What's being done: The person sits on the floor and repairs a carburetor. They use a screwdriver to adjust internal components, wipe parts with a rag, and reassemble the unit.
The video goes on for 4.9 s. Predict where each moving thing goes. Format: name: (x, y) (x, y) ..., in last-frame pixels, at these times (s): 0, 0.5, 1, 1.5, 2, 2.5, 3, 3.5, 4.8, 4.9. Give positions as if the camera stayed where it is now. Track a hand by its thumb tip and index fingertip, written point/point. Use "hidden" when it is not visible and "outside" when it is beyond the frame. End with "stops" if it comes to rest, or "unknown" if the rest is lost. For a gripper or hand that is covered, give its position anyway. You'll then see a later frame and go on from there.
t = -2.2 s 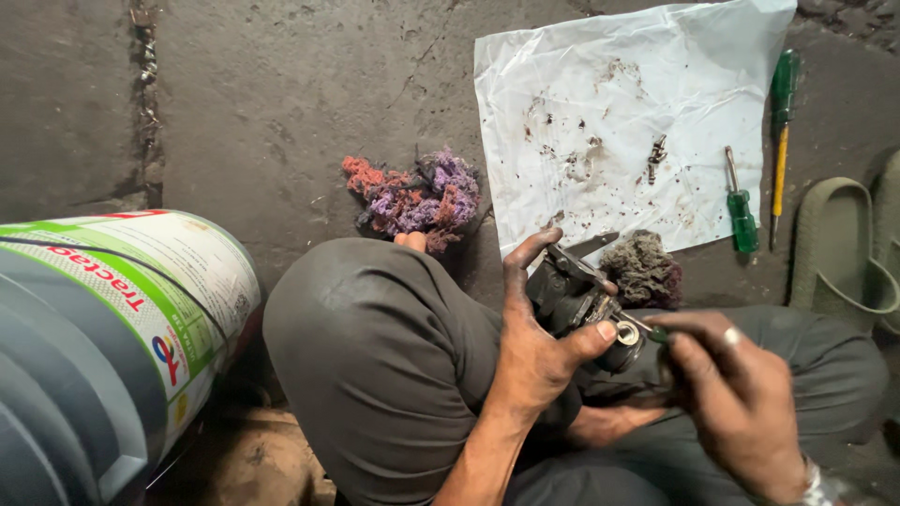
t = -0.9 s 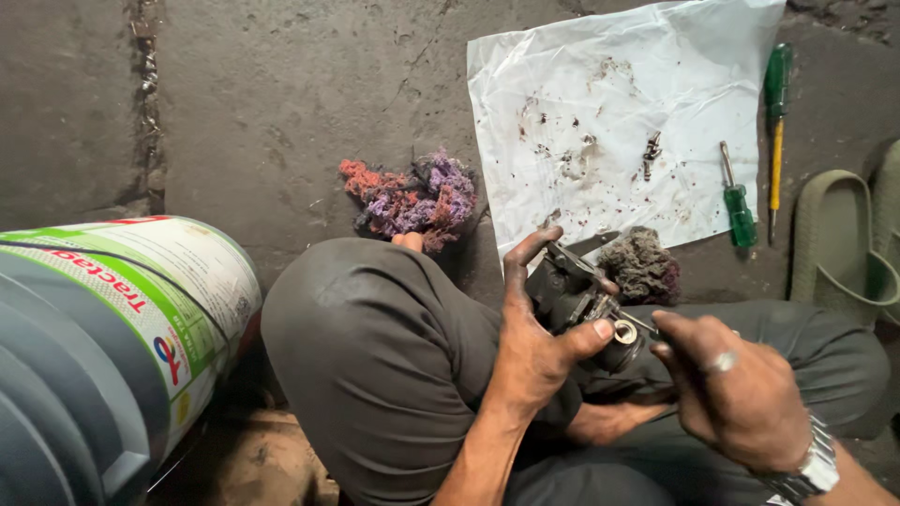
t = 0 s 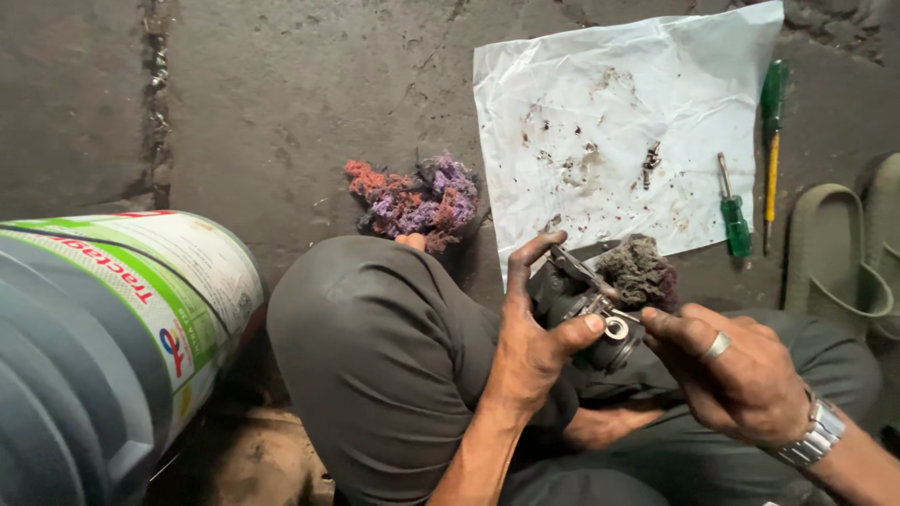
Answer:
metal carburetor body: (565, 292) (567, 291) (565, 289) (559, 283) (549, 270) (549, 273) (553, 271) (547, 269) (514, 274) (514, 274)
domed metal cap with red diaphragm: (612, 342) (606, 337) (599, 333) (592, 329) (574, 316) (563, 331) (573, 328) (588, 330) (528, 309) (528, 311)
small slim green screwdriver: (634, 319) (634, 314) (633, 314) hidden hidden hidden (669, 327) (626, 303) hidden hidden
left hand: (597, 321)/(559, 235) (597, 321)/(562, 234) (590, 320)/(556, 232) (585, 315)/(549, 224) (570, 306)/(532, 219) (551, 265)/(538, 221) (563, 269)/(541, 219) (550, 262)/(541, 219) (472, 261)/(525, 265) (472, 260)/(526, 264)
right hand: (657, 341)/(648, 307) (669, 334)/(654, 305) (672, 343)/(647, 307) (652, 323)/(649, 311) (644, 306)/(633, 286) (636, 327)/(629, 308) (637, 317)/(636, 299) (649, 323)/(640, 303) (633, 173)/(631, 161) (636, 172)/(633, 162)

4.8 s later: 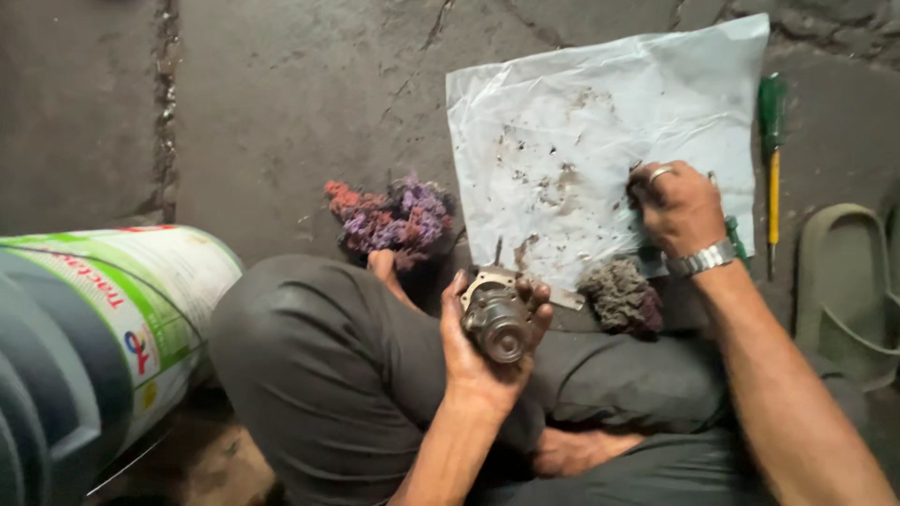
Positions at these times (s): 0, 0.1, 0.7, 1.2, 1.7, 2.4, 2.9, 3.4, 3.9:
metal carburetor body: (492, 291) (492, 291) (483, 302) (521, 303) (527, 251) (573, 239) (573, 239) (573, 239) hidden
domed metal cap with red diaphragm: (499, 327) (498, 329) (430, 258) (391, 144) (391, 144) (391, 144) (391, 144) (397, 114) (553, 161)
long yellow-shaft screwdriver with green handle: (773, 169) (773, 169) (773, 169) (773, 169) (773, 169) (773, 169) (773, 169) (732, 137) (800, 65)
left hand: (456, 276)/(507, 282) (454, 275)/(507, 281) (447, 276)/(494, 274) (488, 270)/(540, 279) (527, 226)/(523, 216) (423, 106)/(409, 79) (354, 108)/(335, 80) (414, 140)/(370, 79) (536, 196)/(549, 170)
right hand: (636, 189)/(634, 177) (639, 188)/(637, 178) (646, 196)/(649, 189) (647, 207)/(650, 204) (643, 184)/(644, 173) (601, 272)/(594, 241) (692, 229)/(722, 215) (688, 119)/(723, 103) (753, 56)/outside

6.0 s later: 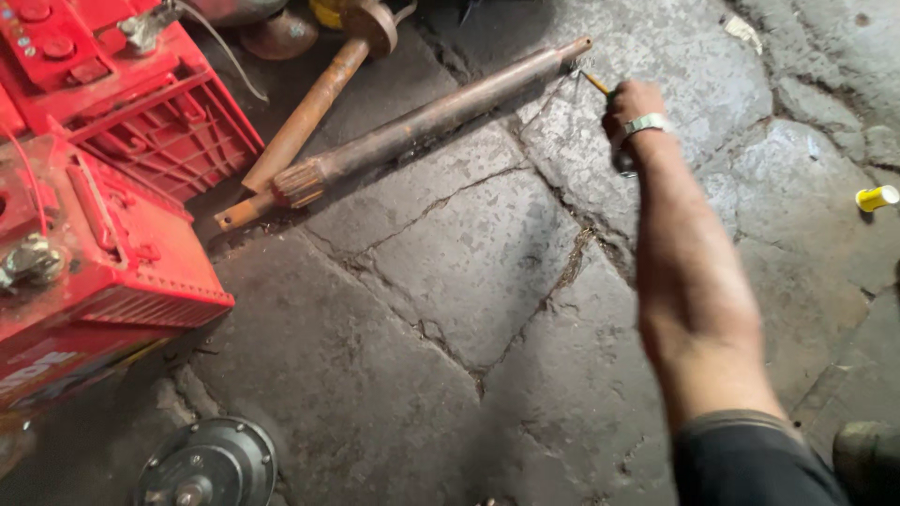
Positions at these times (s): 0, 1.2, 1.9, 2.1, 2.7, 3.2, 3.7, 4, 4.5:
long yellow-shaft screwdriver with green handle: (607, 93) hidden (598, 125) (576, 180) (458, 349) outside outside outside outside
metal coil spring: (577, 72) (577, 72) (577, 72) (518, 146) (351, 403) outside outside hidden hidden
left hand: (518, 487)/(505, 476) (525, 503)/(520, 501) outside/(518, 505) outside/(516, 502) outside/(519, 492) outside/(521, 494) outside outside outside

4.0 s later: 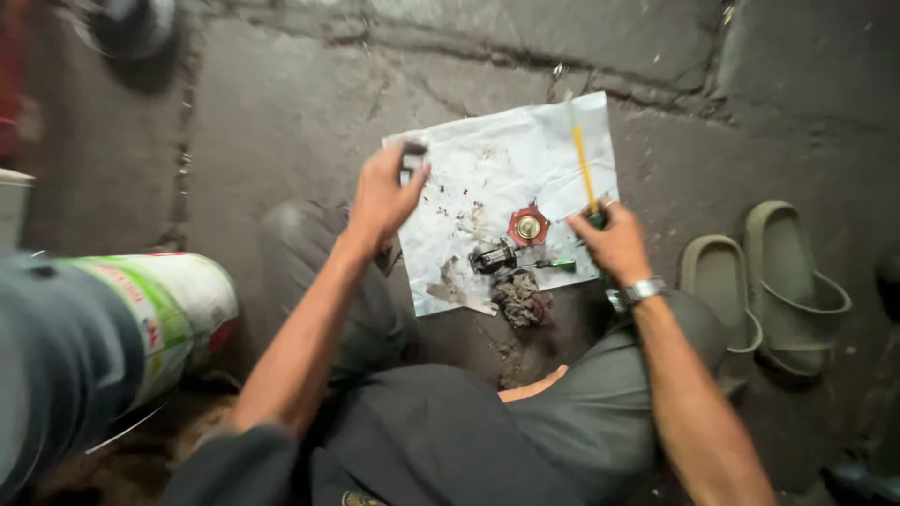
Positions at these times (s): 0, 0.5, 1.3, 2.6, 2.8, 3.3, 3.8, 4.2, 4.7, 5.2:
long yellow-shaft screwdriver with green handle: (586, 180) (617, 166) (589, 151) (582, 136) (580, 185) (581, 308) (648, 283) (632, 317) (652, 311) (652, 311)
grey and maroon rag: (519, 297) (519, 297) (519, 297) (519, 297) (519, 297) (519, 297) (519, 297) (519, 297) (529, 309) (520, 317)
left hand: (427, 156)/(422, 140) (335, 226)/(330, 212) (287, 271)/(260, 261) (297, 272)/(268, 260) (284, 244)/(254, 235) (262, 190)/(272, 187) (510, 242)/(514, 207) (519, 275)/(518, 205) (425, 294)/(428, 277) (423, 304)/(419, 296)
right hand: (564, 206)/(580, 207) (606, 174)/(612, 175) (598, 169)/(615, 167) (579, 160)/(600, 161) (585, 219)/(598, 227) (568, 326)/(558, 342) (608, 306)/(590, 306) (594, 354)/(621, 341) (521, 326)/(531, 307) (519, 316)/(524, 293)

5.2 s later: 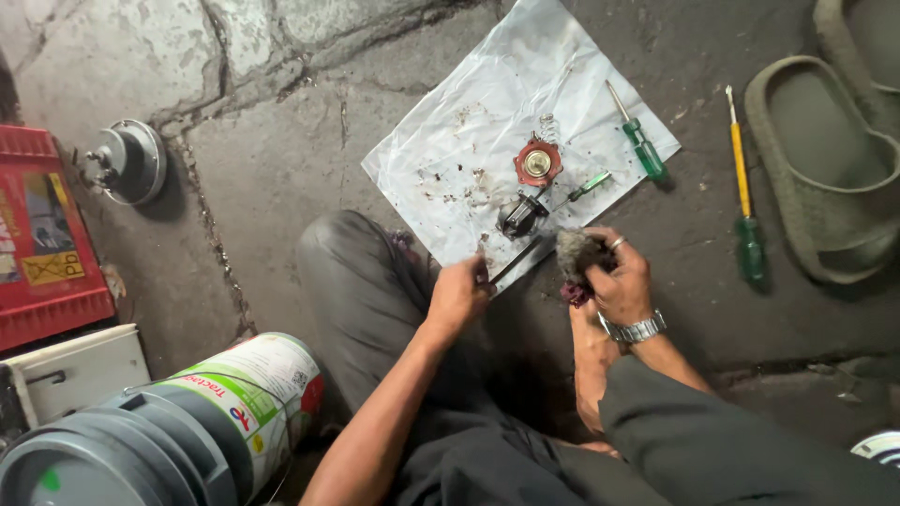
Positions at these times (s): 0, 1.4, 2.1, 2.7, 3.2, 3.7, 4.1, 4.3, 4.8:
grey and maroon rag: (579, 263) (659, 222) (516, 286) (519, 265) (388, 225) (393, 217) (540, 265) (608, 252) (644, 300)
flat metal strip: (516, 260) (565, 266) (588, 257) (585, 253) hidden hidden hidden hidden hidden
left hand: (488, 287)/(481, 281) (547, 308)/(534, 308) (529, 276)/(530, 286) (527, 280)/(532, 271) (413, 224)/(418, 212) (411, 206)/(413, 186) (556, 263)/(546, 255) (594, 291)/(581, 236) (557, 239)/(516, 181)
right hand: (589, 259)/(582, 234) (665, 202)/(645, 220) (595, 250)/(589, 259) (607, 242)/(600, 246) unknown

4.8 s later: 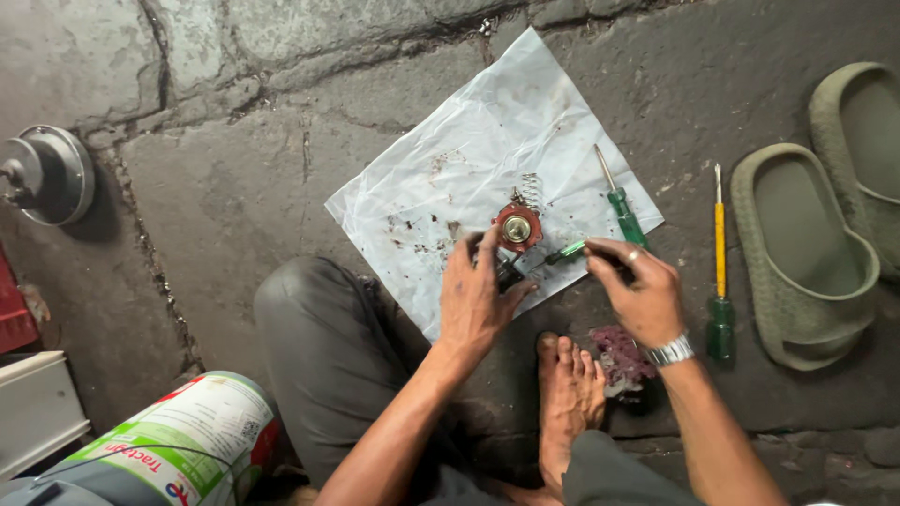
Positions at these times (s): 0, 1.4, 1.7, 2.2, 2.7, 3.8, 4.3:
metal carburetor body: (501, 273) (487, 257) (479, 253) (479, 253) (475, 258) (482, 258) (490, 271)
domed metal cap with red diaphragm: (517, 228) (505, 259) (484, 238) (485, 238) (482, 250) (509, 279) (497, 295)
left hand: (531, 285)/(492, 225) (470, 238)/(513, 223) (453, 227)/(497, 212) (452, 229)/(492, 206) (446, 233)/(492, 206) (487, 263)/(528, 234) (498, 266)/(522, 247)
right hand: (594, 262)/(594, 240) (531, 233)/(529, 218) (540, 243)/(534, 229) (539, 236)/(543, 227) (561, 242)/(563, 231) (556, 272)/(557, 254) (576, 273)/(575, 260)

